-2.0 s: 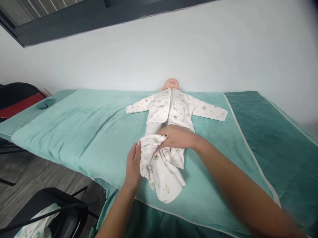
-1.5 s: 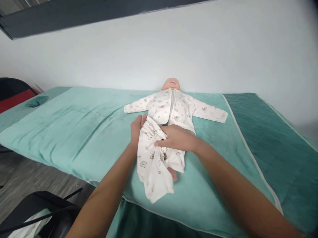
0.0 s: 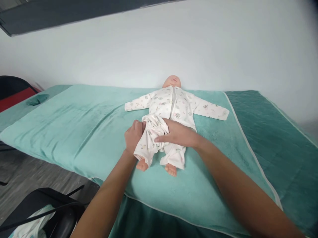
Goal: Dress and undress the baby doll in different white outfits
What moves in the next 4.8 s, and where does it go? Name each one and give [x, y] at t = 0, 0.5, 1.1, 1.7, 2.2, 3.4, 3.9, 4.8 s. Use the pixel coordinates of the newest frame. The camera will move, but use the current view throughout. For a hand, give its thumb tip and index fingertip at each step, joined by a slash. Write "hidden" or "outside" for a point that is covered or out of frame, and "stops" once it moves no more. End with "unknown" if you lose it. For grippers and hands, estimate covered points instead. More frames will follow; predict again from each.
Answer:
white patterned baby pants: [159, 144] [162, 140] [160, 142] [160, 142] [160, 142] [160, 142] [158, 141] [161, 132]
left hand: [145, 126]/[142, 131] [142, 125]/[139, 134] [147, 112]/[147, 119] [160, 112]/[161, 112] [128, 105]/[131, 110] [150, 119]/[149, 119] [147, 130]/[146, 130] [144, 112]/[142, 114]
right hand: [155, 138]/[152, 126] [164, 130]/[161, 128] [173, 113]/[177, 111] [172, 116]/[174, 120] [209, 111]/[213, 109] [176, 127]/[180, 131] [175, 138]/[182, 135] [186, 106]/[189, 114]

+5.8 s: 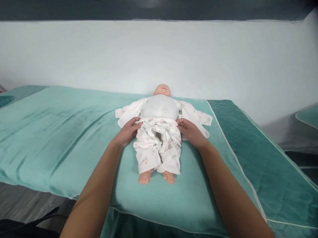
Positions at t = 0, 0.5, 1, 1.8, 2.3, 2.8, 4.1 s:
left hand: [144, 123]/[144, 123] [140, 126]/[146, 121] [151, 136]/[154, 130] [143, 129]/[142, 126] [133, 121]/[131, 119] unknown
right hand: [176, 127]/[177, 126] [173, 132]/[178, 129] [170, 131]/[176, 127] [179, 120]/[182, 120] [183, 118]/[186, 117] [176, 119]/[177, 119] [169, 108]/[175, 113]

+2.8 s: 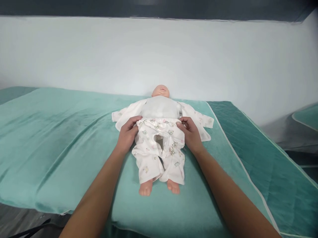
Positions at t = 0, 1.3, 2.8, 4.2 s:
white patterned baby pants: [159, 147] [159, 144] [159, 143] [162, 141]
right hand: [178, 123]/[179, 123] [170, 112]/[176, 116] [173, 121]/[176, 122] [170, 117]/[169, 113]

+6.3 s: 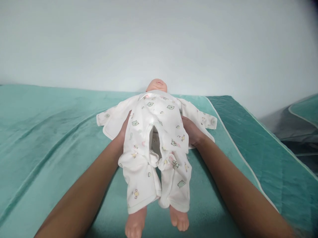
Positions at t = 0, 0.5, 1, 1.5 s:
right hand: [170, 123]/[170, 121] [182, 109]/[177, 109] [180, 108]/[177, 113] [177, 111]/[177, 112]

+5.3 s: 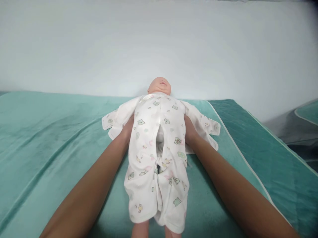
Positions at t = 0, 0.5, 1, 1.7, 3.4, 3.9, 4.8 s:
white patterned baby pants: [158, 153] [158, 152] [156, 154] [156, 154] [158, 148] [160, 172] [155, 176]
baby doll: [159, 131] [159, 131] [157, 134] [157, 134] [159, 135] [159, 143] [159, 143]
right hand: [170, 119]/[171, 118] [172, 117]/[170, 116] [184, 109]/[181, 110] unknown

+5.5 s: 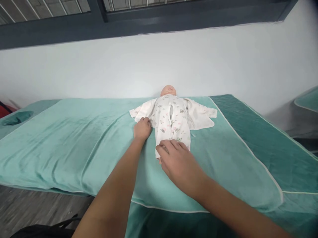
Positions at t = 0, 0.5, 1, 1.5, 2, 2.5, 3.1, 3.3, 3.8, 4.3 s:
right hand: [165, 156]/[160, 156] [173, 164]/[165, 166] [189, 153]/[184, 152] [190, 158]/[189, 159] [181, 158]/[178, 158] [176, 155]/[174, 154] [169, 158]/[168, 161] [178, 159]/[173, 155] [175, 159]/[170, 154] [165, 158]/[161, 160]

